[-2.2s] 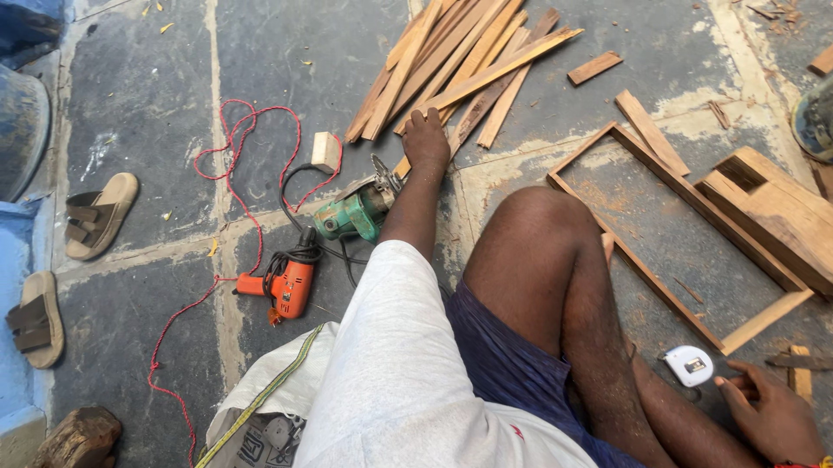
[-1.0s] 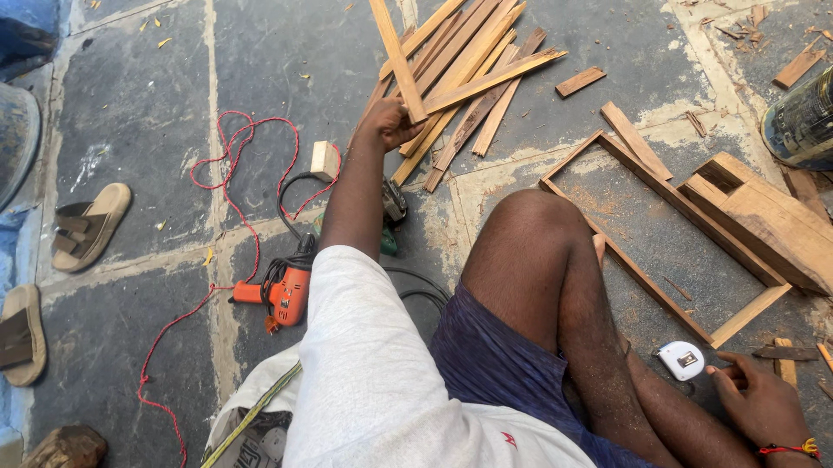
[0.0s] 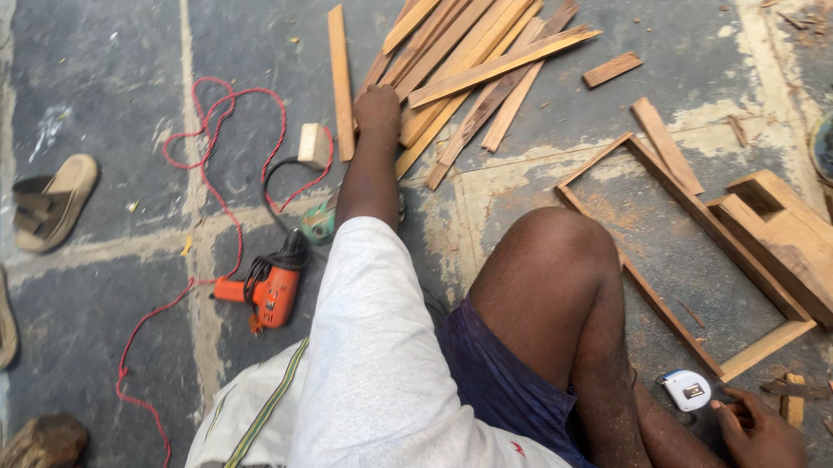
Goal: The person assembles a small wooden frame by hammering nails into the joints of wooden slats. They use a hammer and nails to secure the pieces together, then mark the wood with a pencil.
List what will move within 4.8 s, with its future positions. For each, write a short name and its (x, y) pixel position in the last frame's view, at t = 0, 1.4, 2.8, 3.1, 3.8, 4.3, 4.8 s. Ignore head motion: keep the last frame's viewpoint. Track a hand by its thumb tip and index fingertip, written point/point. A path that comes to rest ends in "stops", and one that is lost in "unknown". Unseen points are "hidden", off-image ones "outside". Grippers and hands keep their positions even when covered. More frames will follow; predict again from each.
long brown wooden slat: (436, 49) (647, 62) outside outside outside outside outside
rectangular wooden frame: (681, 254) (681, 254) (681, 254) (681, 254) (681, 254) (681, 254) (669, 270)
left hand: (386, 98)/(385, 97) (479, 99)/(469, 110) (627, 288)/(635, 284) (652, 316)/(664, 289) (659, 309)/(681, 299) (679, 325)/(673, 296) (703, 281)/(685, 255)
right hand: (711, 404)/(729, 387) (736, 416)/(747, 397) outside outside outside outside (746, 373)/(760, 386)

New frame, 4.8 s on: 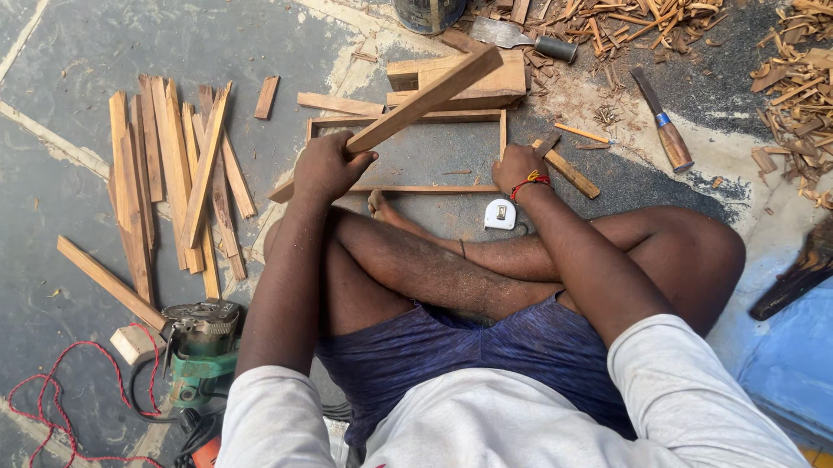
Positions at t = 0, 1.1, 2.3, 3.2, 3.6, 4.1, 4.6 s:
long brown wooden slat: (388, 125) (403, 148) (433, 153) (431, 153) (436, 153) (436, 141) (398, 159)
rectangular wooden frame: (406, 153) (475, 66) (438, 68) (484, 118) (466, 102) (464, 97) (460, 126)
left hand: (374, 157)/(355, 151) (382, 147)/(371, 133) (413, 150)/(434, 148) (413, 156)/(428, 153) (417, 155)/(423, 151) (418, 142)/(428, 135) (393, 164)/(411, 149)
right hand: (494, 165)/(510, 162) (507, 163)/(506, 165) (538, 156)/(546, 146) (513, 158)/(520, 138) (507, 146)/(511, 111) (506, 134)/(512, 108) (573, 150)/(577, 135)

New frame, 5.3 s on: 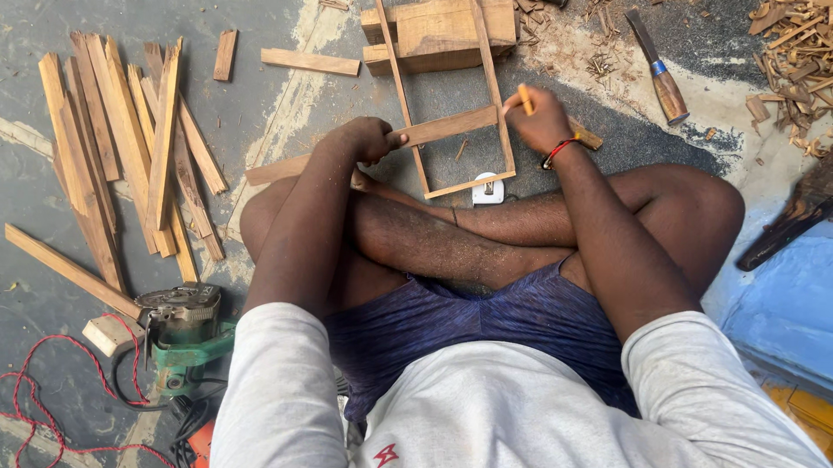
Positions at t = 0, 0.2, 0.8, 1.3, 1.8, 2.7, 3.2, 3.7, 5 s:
long brown wooden slat: (377, 144) (377, 146) (370, 144) (371, 157) (371, 160) (373, 161) (369, 168) (370, 168) (360, 178)
rectangular wooden frame: (445, 78) (443, 81) (443, 85) (447, 93) (448, 93) (453, 85) (452, 94) (450, 98) (451, 107)
orange pencil: (526, 100) (521, 100) (515, 113) (520, 115) (513, 124) (515, 122) (512, 127) (514, 89) (435, 131)
left hand: (404, 137)/(387, 148) (407, 138)/(398, 141) (403, 137)/(398, 145) (410, 146)/(399, 154) (416, 156)/(408, 159) (411, 161)/(402, 158) (410, 168)/(396, 169) (412, 168)/(394, 170) (410, 180)/(398, 178)
right hand: (510, 105)/(514, 105) (497, 118)/(505, 113) (492, 128)/(504, 130) (497, 137)/(503, 131) (490, 141)/(502, 152) (496, 144)/(500, 148) (500, 156)/(499, 158) (497, 109)/(498, 117) (430, 154)/(427, 153)

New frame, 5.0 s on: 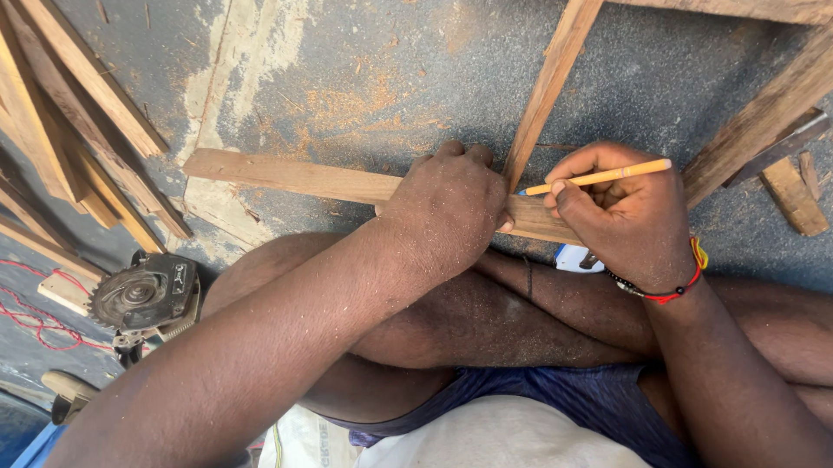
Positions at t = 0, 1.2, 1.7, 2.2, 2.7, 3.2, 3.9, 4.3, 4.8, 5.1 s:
long brown wooden slat: (416, 192) (435, 211) (436, 214) (434, 204) (462, 206) (465, 195) (472, 320) (451, 311) (461, 239) (445, 256)
rectangular wooden frame: (651, 85) (638, 113) (637, 114) (662, 111) (679, 127) (728, 72) (754, 198) (627, 319) (618, 329) (616, 330)
orange pencil: (596, 178) (803, 204) (799, 200) (674, 239) outside (818, 90) hidden hidden (726, 292) (826, 344)
left hand: (505, 227)/(483, 203) (509, 238)/(492, 213) (510, 240)/(497, 209) (515, 229)/(495, 207) (537, 231)/(522, 195) (538, 213)/(517, 190) (534, 345)/(512, 301) (531, 339)/(499, 295) (544, 283)/(515, 255) (542, 275)/(510, 243)
right hand: (561, 185)/(554, 183) (795, 197)/(756, 201) (793, 196)/(752, 201) (638, 219)/(627, 218) outside (805, 76)/(805, 52) (799, 184)/(746, 177) (690, 292)/(664, 276) (724, 274)/(733, 244) outside/(829, 283)

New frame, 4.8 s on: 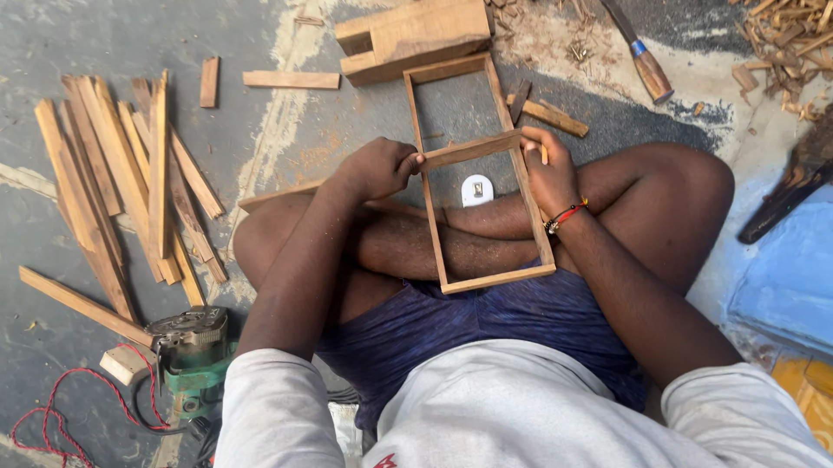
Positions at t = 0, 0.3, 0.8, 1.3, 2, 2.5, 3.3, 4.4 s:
orange pencil: (544, 155) (571, 130) (520, 165) (497, 212) (497, 214) (495, 213) (535, 172) (529, 141)
left hand: (422, 156)/(414, 167) (421, 155)/(410, 163) (418, 148)/(406, 156) (422, 147)/(406, 155) (422, 145)/(402, 152) (423, 144)/(406, 154) (414, 144)/(399, 158) (419, 144)/(400, 160)
right hand: (530, 142)/(525, 129) (574, 122)/(552, 108) (503, 155)/(494, 153) (480, 211)/(472, 200) (478, 212)/(474, 204) (479, 213)/(477, 206) (513, 162)/(507, 160) (513, 141)/(513, 129)

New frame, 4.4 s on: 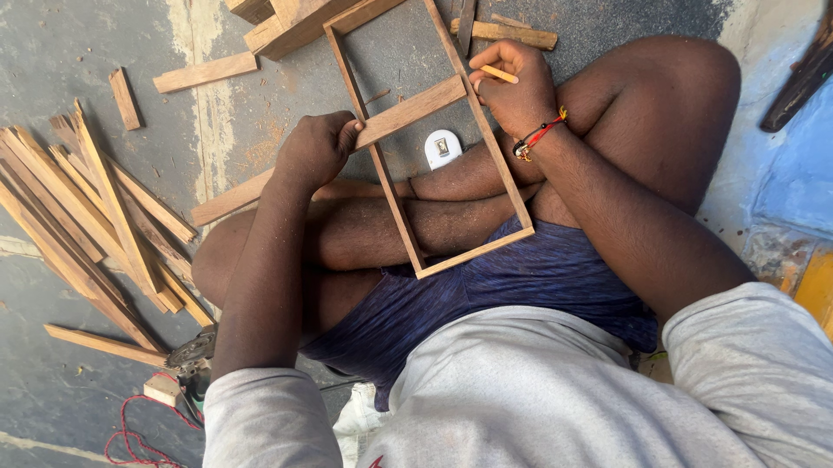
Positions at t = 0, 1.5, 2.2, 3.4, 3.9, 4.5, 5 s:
long brown wooden slat: (333, 149) (355, 141) (353, 146) (340, 146) (336, 143) (325, 147) (333, 149)
rectangular wooden frame: (427, 130) (433, 123) (430, 128) (440, 133) (439, 127) (434, 119) (432, 111)
orange pencil: (498, 74) (499, 75) (496, 71) (518, 55) (512, 63) (510, 67) (504, 67)
right hand: (479, 79)/(475, 64) (475, 74)/(482, 67) (476, 72)/(481, 63) (496, 50)/(495, 46) (489, 67)/(486, 54) (483, 79)/(482, 54) (481, 83)/(478, 56)

